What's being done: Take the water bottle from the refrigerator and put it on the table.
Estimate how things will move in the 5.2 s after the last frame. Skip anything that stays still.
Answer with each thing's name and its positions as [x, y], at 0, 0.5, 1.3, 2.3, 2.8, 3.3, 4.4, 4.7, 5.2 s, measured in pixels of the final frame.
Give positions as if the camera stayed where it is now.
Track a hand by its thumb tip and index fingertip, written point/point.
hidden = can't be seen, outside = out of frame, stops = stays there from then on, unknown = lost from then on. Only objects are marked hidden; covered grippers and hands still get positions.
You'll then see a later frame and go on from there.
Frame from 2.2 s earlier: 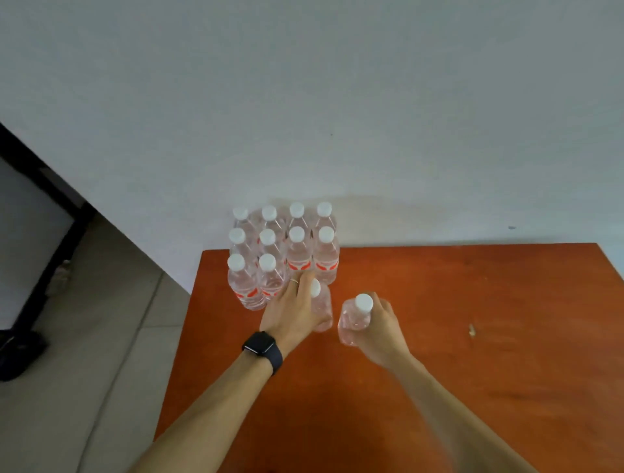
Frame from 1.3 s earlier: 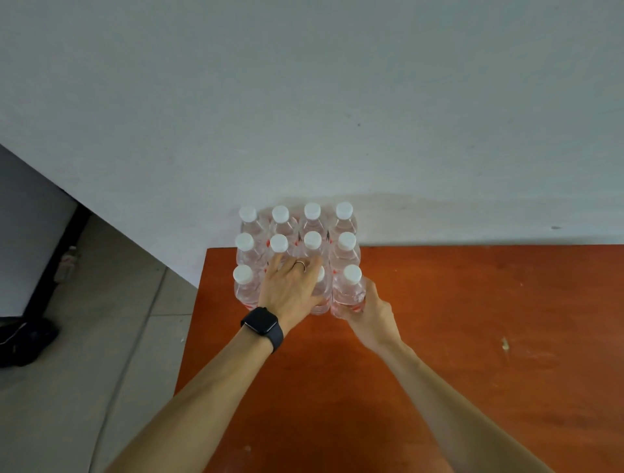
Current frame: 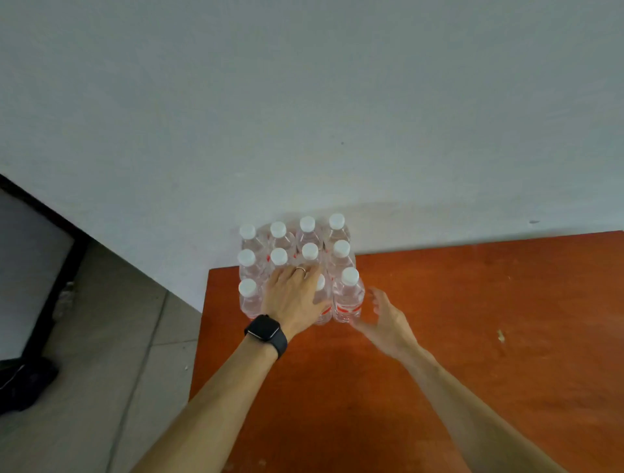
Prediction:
left hand: [328, 295]/[317, 272] [520, 357]/[522, 328] unknown
right hand: [345, 317]/[369, 285] [615, 409]/[605, 378] unknown

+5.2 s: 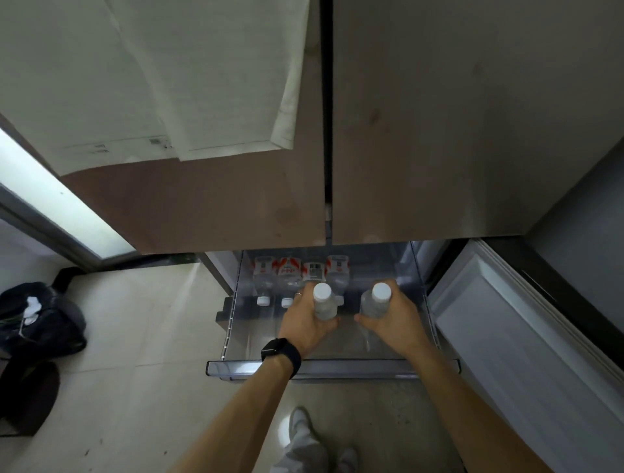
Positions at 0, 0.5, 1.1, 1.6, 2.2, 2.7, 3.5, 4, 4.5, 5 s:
clear water bottle with red label: [325, 303] [267, 312] outside hidden hidden hidden hidden hidden hidden hidden
clear water bottle with red label: [374, 307] [349, 311] outside hidden hidden hidden hidden hidden hidden hidden
left hand: [338, 318]/[326, 293] [291, 318]/[265, 293] outside unknown
right hand: [355, 322]/[373, 296] [330, 321]/[345, 297] outside unknown

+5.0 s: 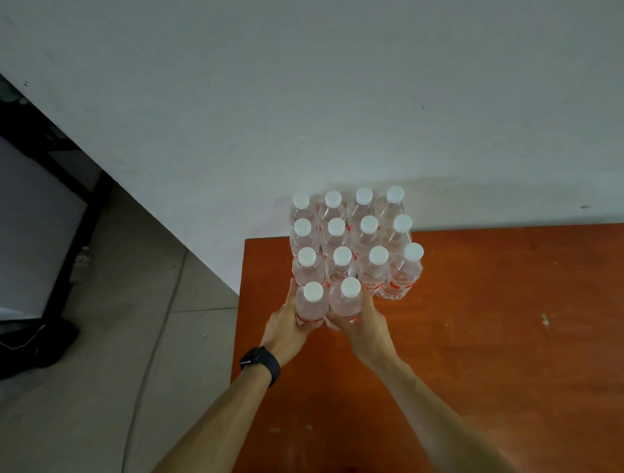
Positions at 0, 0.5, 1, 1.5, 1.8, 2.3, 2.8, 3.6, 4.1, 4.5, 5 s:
left hand: [327, 319]/[299, 272] [329, 320]/[301, 275] [318, 328]/[285, 283] [374, 383]/[370, 364] outside unknown
right hand: [329, 315]/[348, 281] [334, 318]/[352, 281] [344, 325]/[362, 290] [443, 423]/[443, 394] outside unknown

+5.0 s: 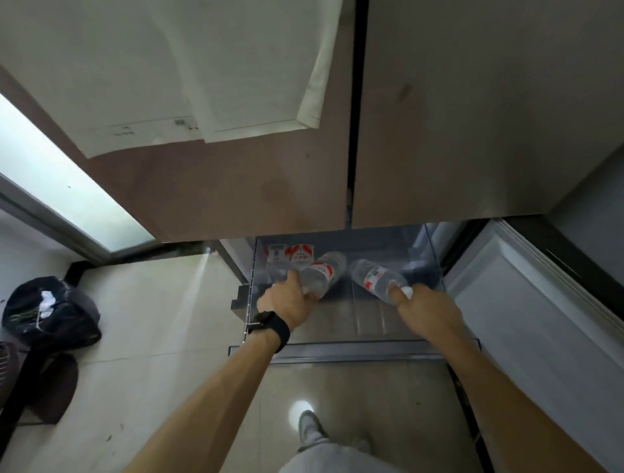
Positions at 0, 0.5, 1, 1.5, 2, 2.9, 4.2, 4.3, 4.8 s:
clear water bottle with red label: [321, 275] [339, 298] [348, 291] [343, 290] [257, 298] hidden hidden hidden hidden
clear water bottle with red label: [379, 281] [378, 294] [382, 285] [382, 288] [331, 299] hidden hidden hidden hidden
left hand: [317, 289]/[298, 278] [332, 296]/[349, 279] [358, 311]/[346, 255] [360, 305]/[346, 279] [280, 309]/[252, 276] unknown
right hand: [396, 282]/[410, 300] [383, 284]/[404, 281] [375, 282]/[382, 266] [370, 309]/[380, 283] [315, 317]/[328, 275] unknown

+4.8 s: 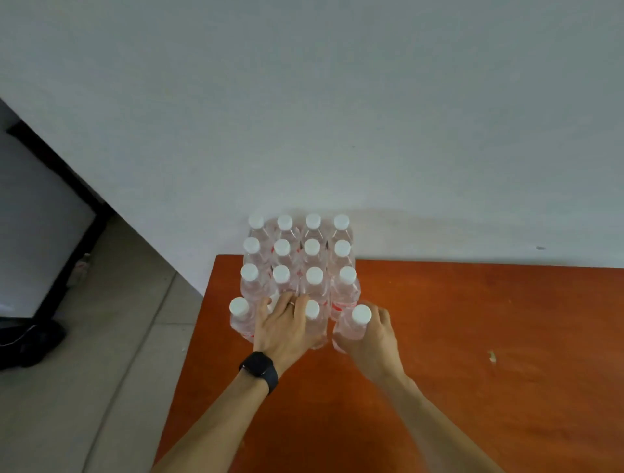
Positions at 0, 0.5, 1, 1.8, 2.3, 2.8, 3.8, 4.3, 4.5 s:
clear water bottle with red label: [315, 324] [315, 317] [315, 318] [339, 363] hidden hidden hidden hidden hidden
clear water bottle with red label: [352, 327] [344, 322] [343, 320] [369, 361] hidden hidden hidden hidden hidden
left hand: [323, 340]/[302, 305] [320, 338]/[307, 295] [322, 337]/[308, 295] [521, 403]/[518, 363] unknown
right hand: [335, 336]/[359, 301] [330, 342]/[357, 308] [327, 338]/[355, 306] [599, 465]/[592, 425] unknown

